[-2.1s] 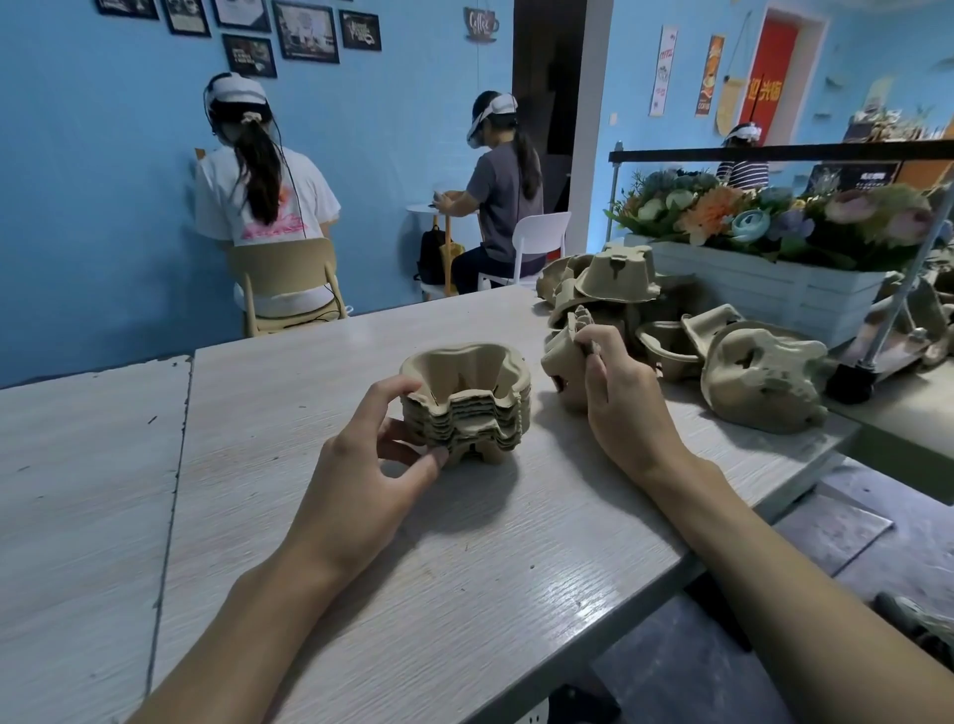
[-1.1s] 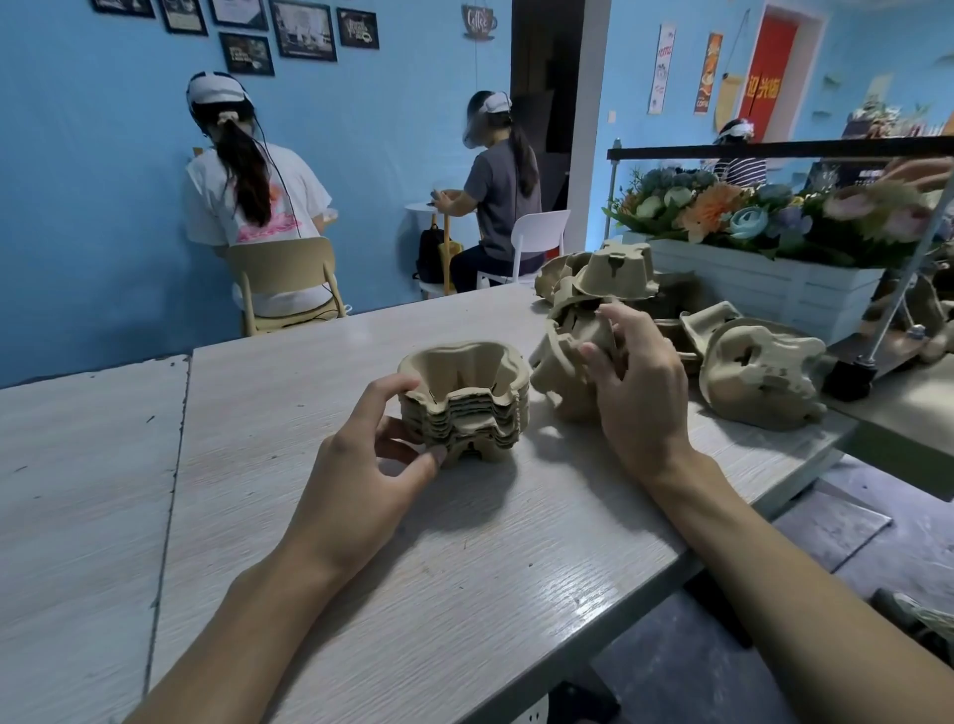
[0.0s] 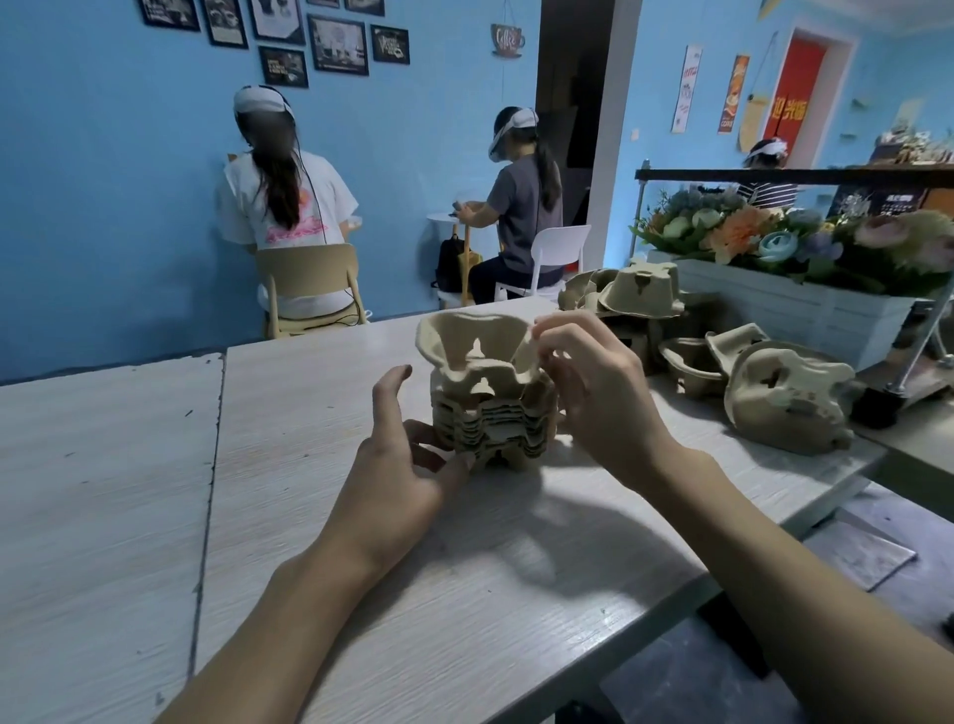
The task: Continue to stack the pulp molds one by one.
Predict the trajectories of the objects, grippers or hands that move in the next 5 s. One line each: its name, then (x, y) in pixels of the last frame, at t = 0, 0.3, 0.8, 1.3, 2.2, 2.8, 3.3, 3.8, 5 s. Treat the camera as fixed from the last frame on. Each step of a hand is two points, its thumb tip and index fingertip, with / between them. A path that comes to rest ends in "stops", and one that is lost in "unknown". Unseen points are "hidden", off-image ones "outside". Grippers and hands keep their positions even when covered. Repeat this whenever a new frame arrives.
stack of nested pulp molds: (493, 418) (493, 408) (486, 404) (481, 403) (479, 403) (513, 416) (511, 413) (549, 426) (572, 415)
brown pulp cup mold: (480, 352) (492, 378) hidden hidden hidden hidden hidden hidden hidden
brown pulp cup mold: (563, 411) (563, 411) (586, 401) (577, 397) (579, 396) (550, 307) (511, 378) hidden hidden
left hand: (474, 452)/(414, 359) (470, 460)/(435, 353) (463, 454)/(453, 387) (460, 452)/(447, 384) (460, 450)/(448, 385) (482, 465)/(476, 396) (481, 468)/(453, 359) (514, 476)/(511, 402) (541, 471)/(539, 398)
right hand: (562, 359)/(537, 355) (590, 384)/(568, 343) (590, 417)/(577, 385) (568, 417)/(561, 397) (560, 405)/(568, 408) (595, 338)/(585, 333) (602, 385)/(562, 353) (780, 422)/(802, 384) (750, 411)/(826, 373)

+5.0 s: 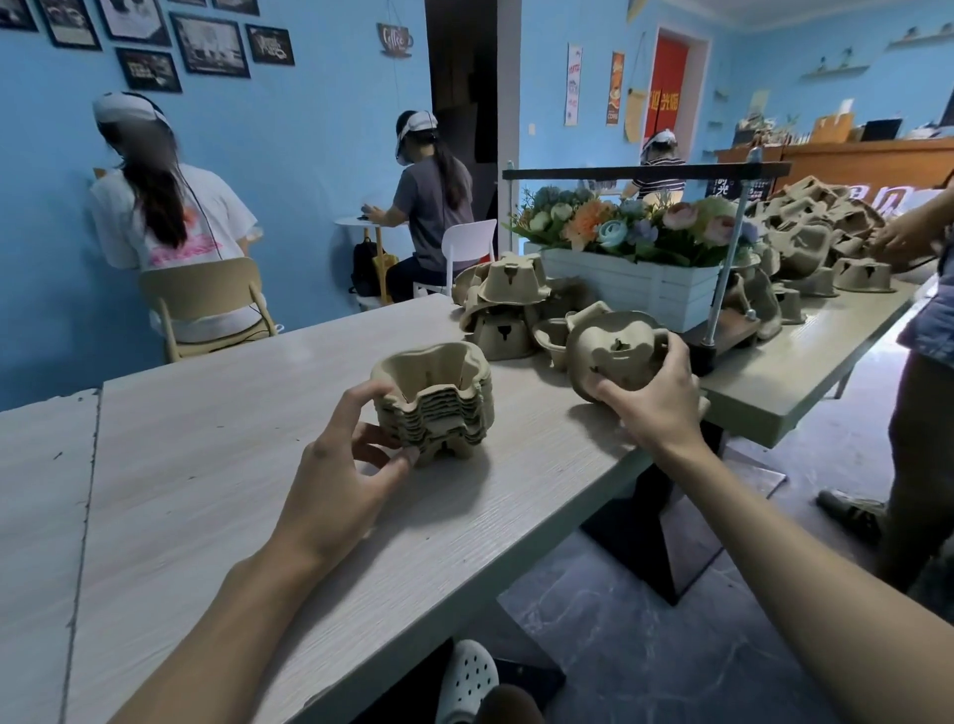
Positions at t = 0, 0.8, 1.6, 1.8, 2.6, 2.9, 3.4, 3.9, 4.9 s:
brown pulp cup mold: (619, 355) (522, 387) (525, 344) (493, 297) (431, 368) hidden hidden hidden hidden
brown pulp cup mold: (584, 318) (584, 318) (584, 318) (584, 318) (584, 318) (598, 328) (598, 329) (602, 294) (545, 396)
right hand: (589, 376)/(649, 336) (551, 404)/(548, 389) (543, 374)/(547, 362) (526, 336)/(520, 324) (504, 367)/(493, 352) (562, 365)/(574, 354) (582, 358)/(581, 354) (613, 315)/(616, 316) (599, 428)/(575, 404)

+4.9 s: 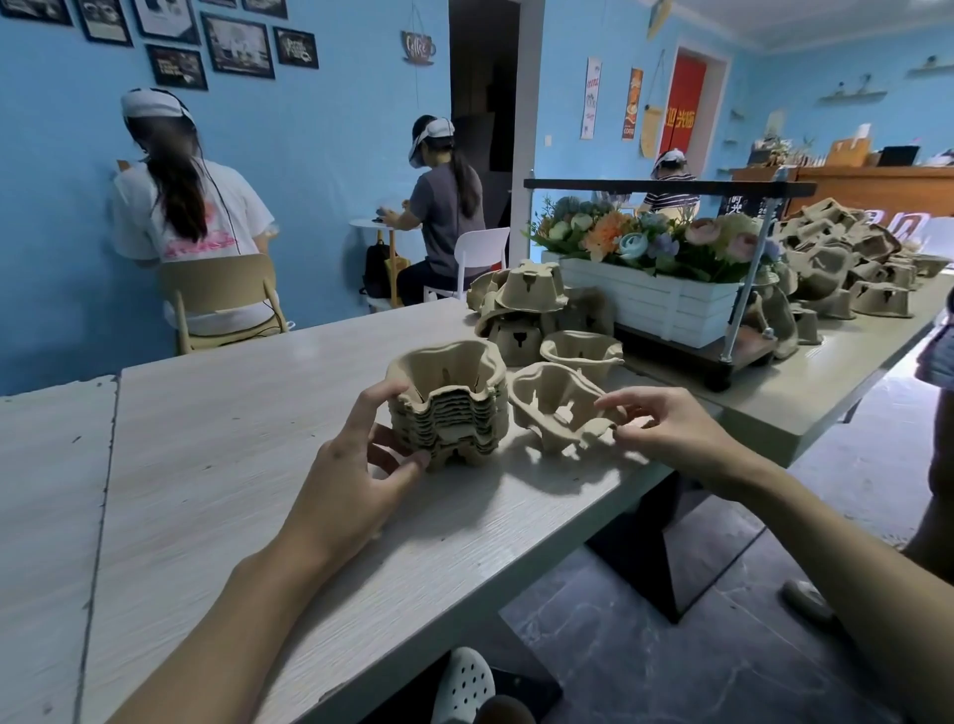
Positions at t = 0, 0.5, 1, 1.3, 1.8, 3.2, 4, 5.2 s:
stack of nested pulp molds: (449, 400) (433, 397) (433, 399) (433, 404) (433, 398) (435, 397) (435, 397) (433, 383)
brown pulp cup mold: (562, 405) (556, 395) (492, 311) (430, 343) (432, 364) hidden hidden hidden
brown pulp cup mold: (583, 355) (583, 355) (583, 355) (583, 355) (573, 358) (568, 375) (559, 366) (427, 345)
left hand: (425, 457)/(414, 387) (415, 448)/(401, 388) (416, 447)/(398, 381) (418, 441)/(366, 350) (418, 450)/(399, 371) (416, 447)/(398, 374) (415, 448)/(395, 371) (427, 431)/(406, 358)
right hand: (615, 439)/(592, 413) (588, 422)/(581, 407) (530, 330)/(526, 312) (473, 355)/(464, 335) (603, 370)/(601, 353) (577, 379)/(573, 358) (584, 384)/(591, 373) (482, 348)/(475, 343)

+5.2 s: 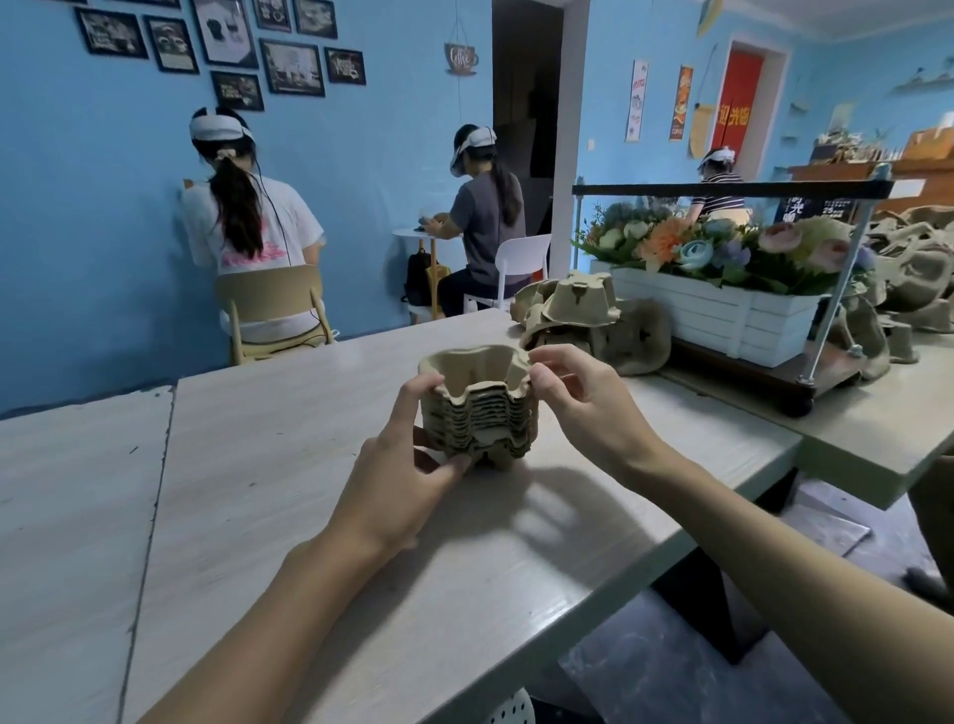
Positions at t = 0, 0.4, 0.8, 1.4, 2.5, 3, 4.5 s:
stack of nested pulp molds: (479, 406) (482, 384) (481, 385) (477, 385) (477, 382) (475, 383) (457, 385)
brown pulp cup mold: (580, 300) (580, 300) (578, 291) (510, 300) (477, 349) hidden hidden
brown pulp cup mold: (558, 327) (558, 327) (558, 327) (558, 327) (552, 323) (549, 321) (460, 305)
left hand: (471, 457)/(451, 379) (477, 436)/(455, 364) (476, 437)/(456, 367) (472, 438)/(453, 364) (469, 437)/(447, 358) (467, 434)/(444, 358) (447, 425)/(412, 349)
right hand: (531, 369)/(523, 362) (567, 333)/(574, 313) (564, 318)/(578, 312) (524, 312)/(547, 309) (564, 339)/(568, 310) (542, 336)/(552, 316) (508, 308)/(499, 303)

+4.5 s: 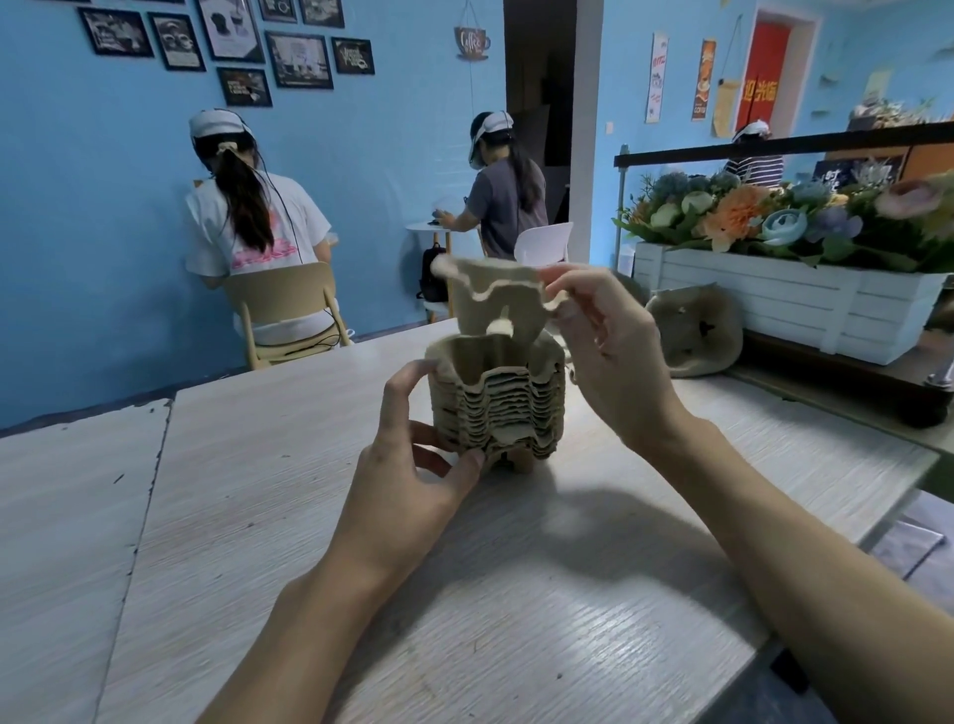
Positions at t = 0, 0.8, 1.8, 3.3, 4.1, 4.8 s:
brown pulp cup mold: (499, 297) (494, 350) hidden hidden hidden hidden
brown pulp cup mold: hidden (592, 357) (587, 380) (578, 355) (609, 294) (496, 330)
left hand: (487, 449)/(440, 355) (483, 453)/(446, 356) (479, 454)/(442, 359) (479, 455)/(441, 360) (481, 452)/(444, 358) (486, 448)/(411, 346)
right hand: (560, 299)/(547, 293) (589, 348)/(604, 318) (572, 348)/(600, 352) (576, 370)/(607, 349) (599, 285)/(636, 259) (495, 352)/(516, 283)

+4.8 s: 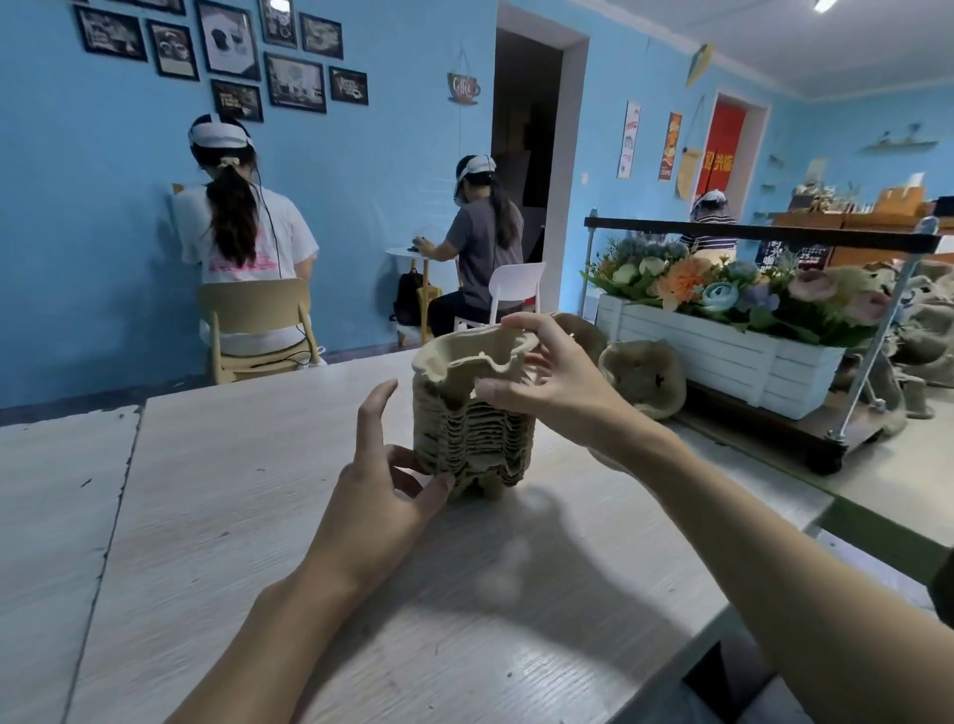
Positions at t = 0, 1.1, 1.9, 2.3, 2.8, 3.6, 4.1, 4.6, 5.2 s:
stack of nested pulp molds: (473, 430) (472, 425) (472, 423) (471, 424) (471, 425) (469, 426) (447, 416) (439, 411) (439, 411)
brown pulp cup mold: (644, 378) (647, 378) (585, 398) (587, 399) (579, 390) (468, 375) (445, 374) (437, 370) (437, 370)
left hand: (456, 471)/(397, 375) (454, 475)/(416, 373) (451, 478)/(416, 377) (450, 479)/(414, 376) (450, 477)/(417, 377) (451, 475)/(400, 374) (433, 468)/(402, 368) (428, 467)/(396, 371) (428, 469)/(393, 374)
right hand: (472, 387)/(493, 327) (569, 379)/(576, 362) (573, 397)/(591, 388) (568, 416)/(574, 406) (597, 395)/(589, 393) (527, 373)/(509, 360) (496, 381)/(489, 367) (528, 374)/(529, 355) (536, 388)/(534, 376)

